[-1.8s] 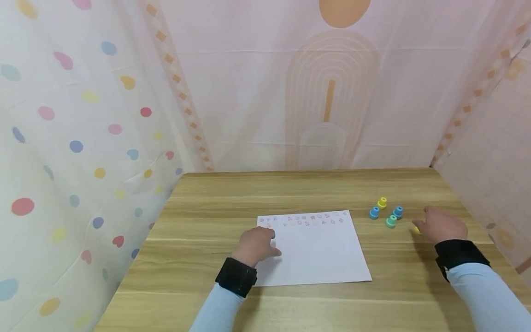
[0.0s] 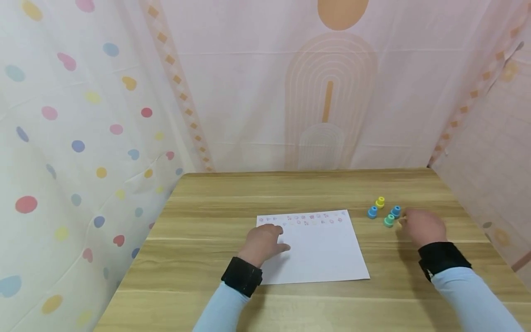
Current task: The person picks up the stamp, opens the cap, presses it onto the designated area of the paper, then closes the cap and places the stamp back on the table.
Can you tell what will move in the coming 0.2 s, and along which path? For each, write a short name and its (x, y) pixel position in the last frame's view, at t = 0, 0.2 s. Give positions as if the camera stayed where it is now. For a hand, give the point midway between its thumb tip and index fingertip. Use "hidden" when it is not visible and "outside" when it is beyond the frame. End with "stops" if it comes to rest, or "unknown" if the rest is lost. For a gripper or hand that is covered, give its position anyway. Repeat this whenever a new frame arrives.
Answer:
yellow stamp: (403, 219) (390, 218)

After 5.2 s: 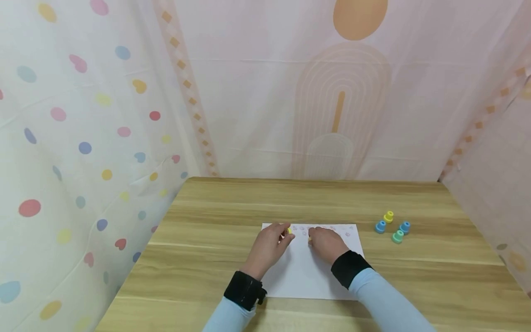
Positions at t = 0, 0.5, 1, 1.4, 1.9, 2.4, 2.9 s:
yellow stamp: (310, 241) (311, 240) (311, 240) (310, 240) (315, 234) (326, 231) (318, 233)
yellow stamp cap: (290, 231) (293, 233) (293, 234) (295, 235) (296, 234) (297, 233) (305, 234)
left hand: (280, 230) (284, 233) (284, 233) (285, 234) (286, 233) (289, 233) (295, 232)
right hand: (300, 241) (299, 240) (299, 239) (299, 240) (300, 234) (309, 228) (304, 230)

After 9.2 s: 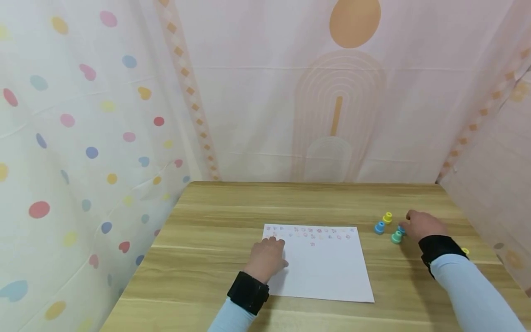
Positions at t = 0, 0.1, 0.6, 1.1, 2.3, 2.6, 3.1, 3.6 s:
blue stamp: (402, 229) (402, 229) (403, 228) (404, 225) (372, 219) (361, 228) (341, 238) (324, 242)
blue stamp cap: hidden hidden hidden hidden (368, 221) (356, 230) (335, 238) (319, 244)
left hand: (272, 256) (272, 257) (271, 257) (274, 256) (279, 256) (280, 255) (287, 250) (296, 245)
right hand: (391, 221) (390, 223) (390, 227) (391, 223) (358, 216) (346, 225) (326, 235) (309, 241)

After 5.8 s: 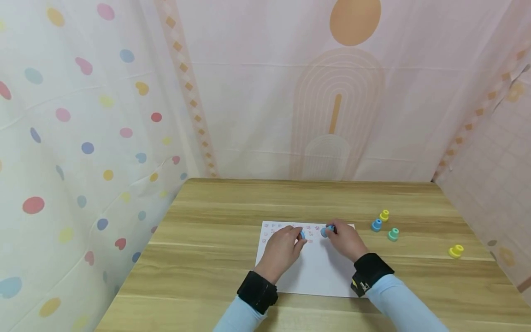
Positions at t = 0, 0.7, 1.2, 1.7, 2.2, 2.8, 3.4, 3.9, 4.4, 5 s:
blue stamp: (328, 231) (319, 237) (318, 238) (316, 238) (315, 238) (314, 237) (315, 237) (316, 236) (316, 236) (321, 232)
right hand: (313, 228) (306, 236) (304, 237) (304, 238) (303, 237) (302, 236) (303, 238) (303, 237) (303, 236) (307, 232)

